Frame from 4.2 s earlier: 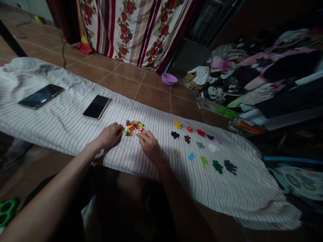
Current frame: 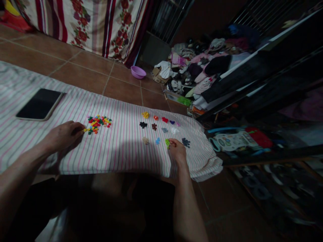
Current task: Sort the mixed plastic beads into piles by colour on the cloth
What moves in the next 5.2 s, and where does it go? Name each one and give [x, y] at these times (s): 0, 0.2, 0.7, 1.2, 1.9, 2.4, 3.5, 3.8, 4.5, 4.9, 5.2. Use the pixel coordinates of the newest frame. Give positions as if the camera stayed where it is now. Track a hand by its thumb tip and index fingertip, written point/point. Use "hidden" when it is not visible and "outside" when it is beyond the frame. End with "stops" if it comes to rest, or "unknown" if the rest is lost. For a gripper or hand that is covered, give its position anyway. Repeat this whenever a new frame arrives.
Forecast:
dark green bead: hidden hidden hidden hidden [88, 132] [93, 131] [153, 127] [180, 141] [180, 147] hidden hidden
right hand: [173, 146]/[168, 140] [173, 146]/[169, 141] [159, 132]/[157, 129] [105, 131]/[100, 131] [88, 134]/[86, 133] [92, 133]/[89, 133] [154, 128]/[154, 126] [181, 142]/[180, 140] [182, 150]/[181, 147] [179, 143]/[178, 139] [152, 132]/[149, 129]

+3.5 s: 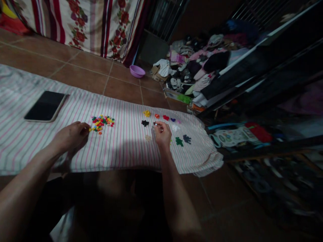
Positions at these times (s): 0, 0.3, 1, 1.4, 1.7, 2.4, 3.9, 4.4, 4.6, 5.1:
dark green bead: [154, 125] [181, 138] [181, 143] hidden hidden hidden hidden hidden hidden hidden
left hand: [87, 130]/[88, 129] [87, 130]/[87, 129] [87, 130]/[87, 129] [87, 131]/[87, 129] [86, 130]/[89, 130] [84, 131]/[90, 132] [86, 133]/[91, 133] [84, 136]/[90, 136] [79, 135]/[84, 137] [81, 134]/[84, 131]
right hand: [156, 126]/[155, 123] [182, 139]/[181, 136] [183, 147]/[182, 143] [181, 139]/[179, 136] [154, 130]/[151, 127] [94, 133]/[91, 130] [110, 136]/[107, 135] [112, 135]/[108, 134] [112, 134]/[109, 133] [114, 138]/[110, 136]

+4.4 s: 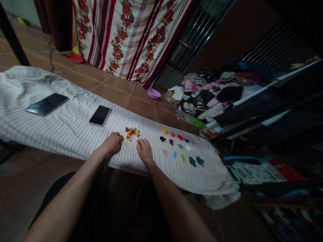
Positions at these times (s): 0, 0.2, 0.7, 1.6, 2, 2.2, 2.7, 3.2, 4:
orange bead: [137, 141] [138, 141] [138, 144] [168, 140] [169, 134] [168, 133] [167, 133] [168, 132] hidden
right hand: [138, 144]/[135, 143] [139, 143]/[136, 143] [139, 147]/[136, 145] [169, 142]/[167, 140] [169, 135]/[167, 133] [168, 134]/[166, 133] [167, 134]/[165, 133] [167, 134]/[165, 132] [127, 138]/[124, 139]

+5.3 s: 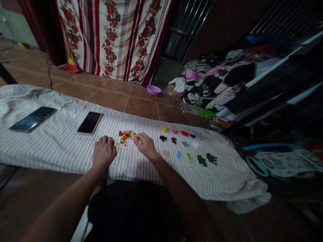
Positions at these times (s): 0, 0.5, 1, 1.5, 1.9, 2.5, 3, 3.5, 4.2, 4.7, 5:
yellow bead: [134, 138] [165, 129] [165, 128] hidden hidden hidden hidden hidden hidden hidden hidden
lime green bead: hidden hidden hidden hidden hidden hidden hidden [134, 138] [136, 139] [141, 145] [162, 153]
right hand: [135, 138]/[135, 141] [165, 130]/[163, 129] [166, 129]/[163, 128] [156, 129]/[152, 128] [138, 133]/[134, 132] [136, 138]/[131, 136] [135, 138]/[131, 137] [135, 139]/[132, 138] [137, 142]/[134, 140] [142, 149]/[140, 146] [164, 157]/[161, 154]

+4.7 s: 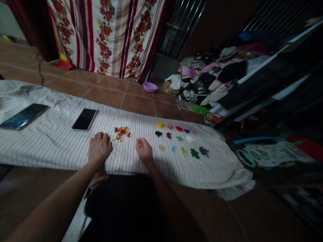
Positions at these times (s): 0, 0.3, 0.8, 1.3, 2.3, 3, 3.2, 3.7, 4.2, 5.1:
lime green bead: [137, 141] [157, 148] [187, 154] [186, 152] [185, 151] hidden hidden hidden hidden hidden
red bead: hidden hidden hidden hidden hidden hidden hidden [129, 136] [130, 143] [143, 156]
right hand: [138, 144]/[136, 141] [160, 151]/[156, 149] [190, 155]/[188, 153] [188, 155]/[185, 152] [188, 153]/[186, 150] [134, 141]/[133, 138] [128, 136]/[129, 135] [130, 139]/[129, 134] [130, 144]/[128, 144] [144, 158]/[140, 158]

